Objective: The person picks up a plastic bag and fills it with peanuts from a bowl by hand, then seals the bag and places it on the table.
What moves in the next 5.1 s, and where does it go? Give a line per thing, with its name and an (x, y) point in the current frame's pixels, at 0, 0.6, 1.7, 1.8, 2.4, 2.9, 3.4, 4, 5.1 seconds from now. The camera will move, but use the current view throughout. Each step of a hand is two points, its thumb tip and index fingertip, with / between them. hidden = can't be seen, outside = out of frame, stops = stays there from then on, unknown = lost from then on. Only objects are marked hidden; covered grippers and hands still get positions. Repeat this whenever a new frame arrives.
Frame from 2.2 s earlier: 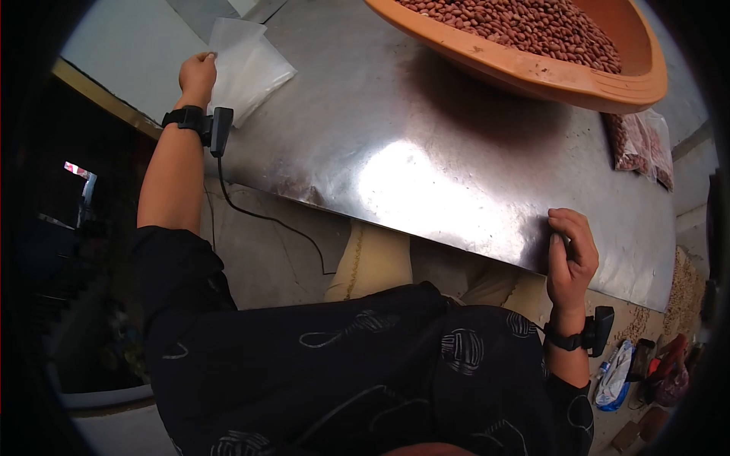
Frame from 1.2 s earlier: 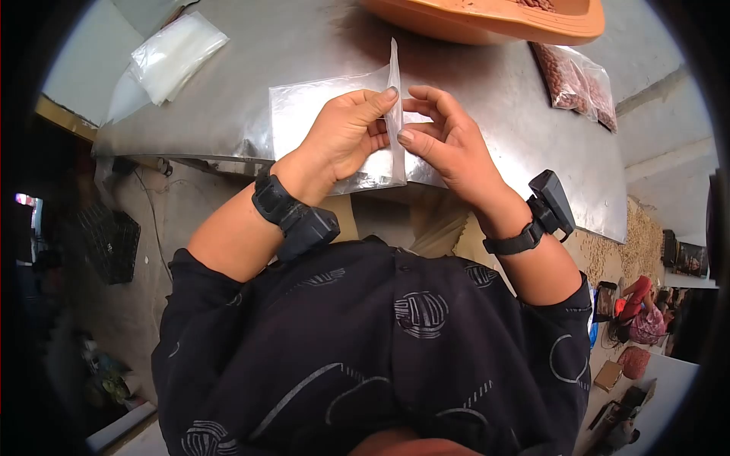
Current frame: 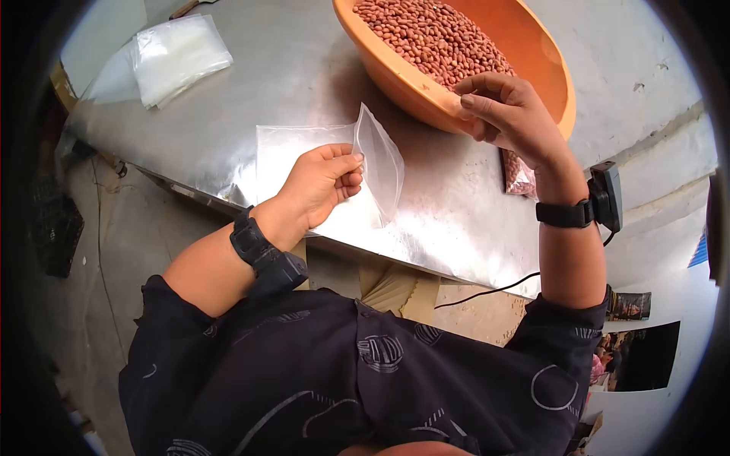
clear plastic zip bag: (331, 177) (331, 170) (331, 176) (329, 176) (320, 169) (298, 162) (308, 152) (306, 149) (296, 155)
left hand: (357, 156)/(359, 152) (365, 154)/(366, 159) (377, 157)/(376, 162) (378, 157)/(378, 163) (367, 151)/(368, 155) (327, 141)/(328, 145) (325, 137)/(327, 137) (326, 139)/(329, 141) (329, 140)/(333, 144)
right hand: (469, 92)/(463, 90) (487, 102)/(493, 84) (445, 74)/(431, 64) (385, 126)/(374, 117) (370, 159)/(366, 152) (356, 159)/(338, 135) (469, 77)/(467, 52) (456, 96)/(454, 92) (338, 105)/(341, 106)

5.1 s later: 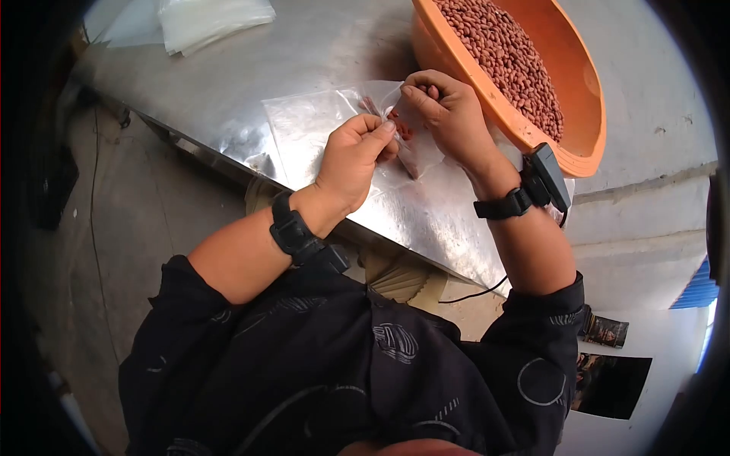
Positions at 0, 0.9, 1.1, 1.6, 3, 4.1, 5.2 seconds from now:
right hand: (407, 91)/(407, 92) (530, 69)/(522, 59) (506, 103)/(497, 98) (517, 93)/(518, 87) (425, 108)/(416, 110) (523, 64)/(522, 62) (456, 79)/(440, 77)

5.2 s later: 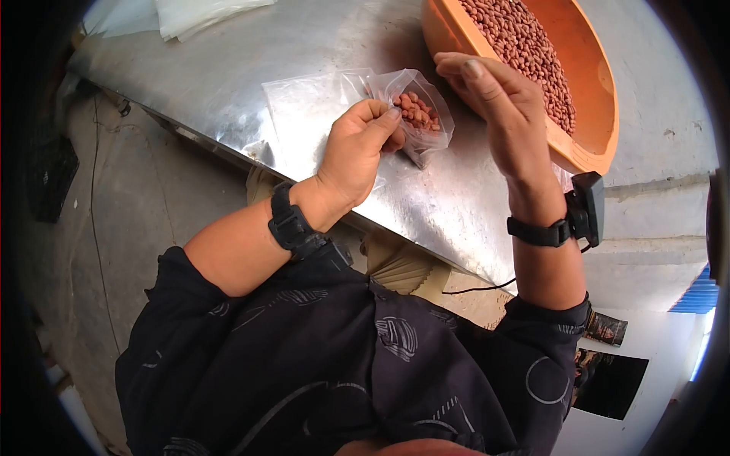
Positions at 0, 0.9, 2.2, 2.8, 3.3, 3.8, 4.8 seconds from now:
clear plastic zip bag: (354, 119) hidden (356, 116) (370, 46) (406, 87) (389, 92) (376, 103)
right hand: (472, 64)/(454, 62) (534, 69)/(539, 65) (447, 106)/(449, 101) (490, 22)/(493, 11) (507, 112)/(506, 102) (539, 100)/(545, 76) (559, 49)/(538, 39)

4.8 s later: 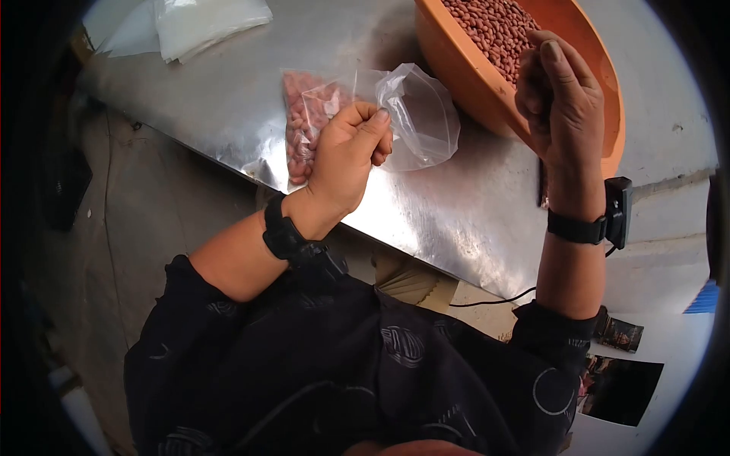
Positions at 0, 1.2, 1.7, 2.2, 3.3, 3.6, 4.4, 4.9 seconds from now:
clear plastic zip bag: (365, 120) (305, 113) (314, 104) (314, 108) (308, 110) stops
left hand: (382, 115)/(385, 120) (339, 96)/(345, 100) (344, 99)/(347, 91) (345, 104)/(350, 101) stops
right hand: (547, 47)/(525, 39) (366, 107)/(358, 90) (521, 59)/(516, 41) (500, 89)/(494, 91) (465, 12)/(459, 17) (515, 98)/(511, 92) (426, 31)/(417, 26) (378, 45)/(372, 59)

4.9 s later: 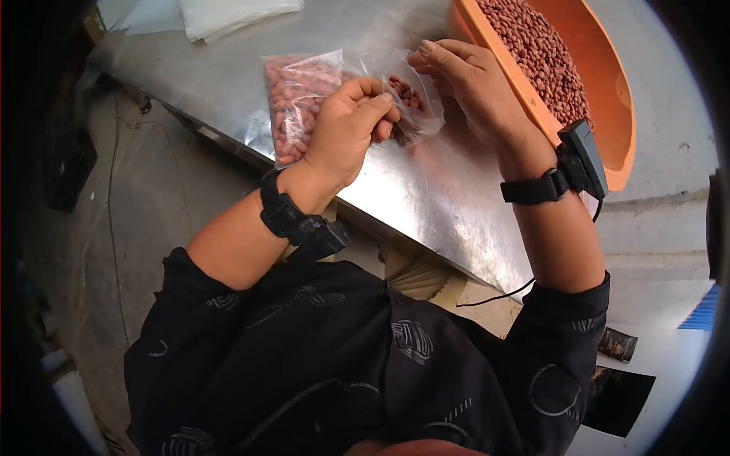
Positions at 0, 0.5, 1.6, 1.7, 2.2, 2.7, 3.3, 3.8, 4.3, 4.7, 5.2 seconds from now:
right hand: (427, 46)/(416, 57) (546, 106)/(544, 103) (399, 72)/(399, 74) (403, 63)/(402, 65) (559, 104)/(554, 93) (544, 128)/(536, 124) (440, 79)/(442, 74) (448, 61)/(443, 48) (538, 112)/(527, 103) (542, 107)/(539, 102) (458, 48)/(451, 38)

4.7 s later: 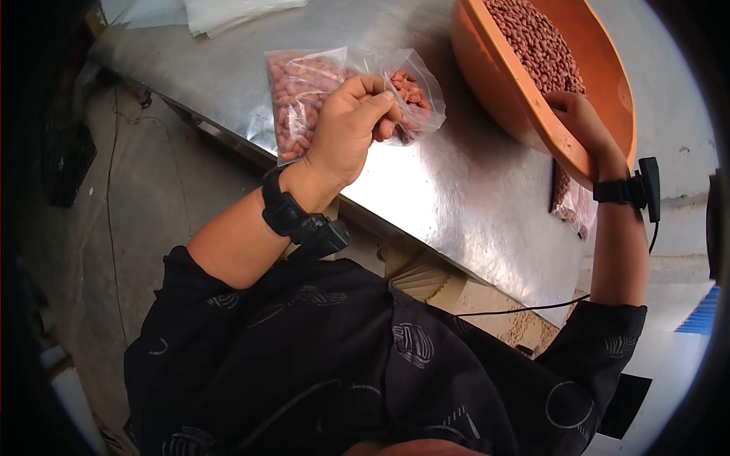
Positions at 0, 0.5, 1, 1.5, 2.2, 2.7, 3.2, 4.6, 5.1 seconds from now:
clear plastic zip bag: (350, 99) (348, 99) (347, 99) (346, 99) (347, 99) (345, 99) (340, 99) (380, 54) (387, 56)
right hand: (545, 108)/(542, 104) (466, 48)/(458, 37) (387, 67)/(388, 60) (552, 68)/(543, 60) (543, 99)/(541, 100) (519, 21)/(512, 14) (396, 63)/(396, 58) (541, 2)/outside (500, 53)/(492, 27)

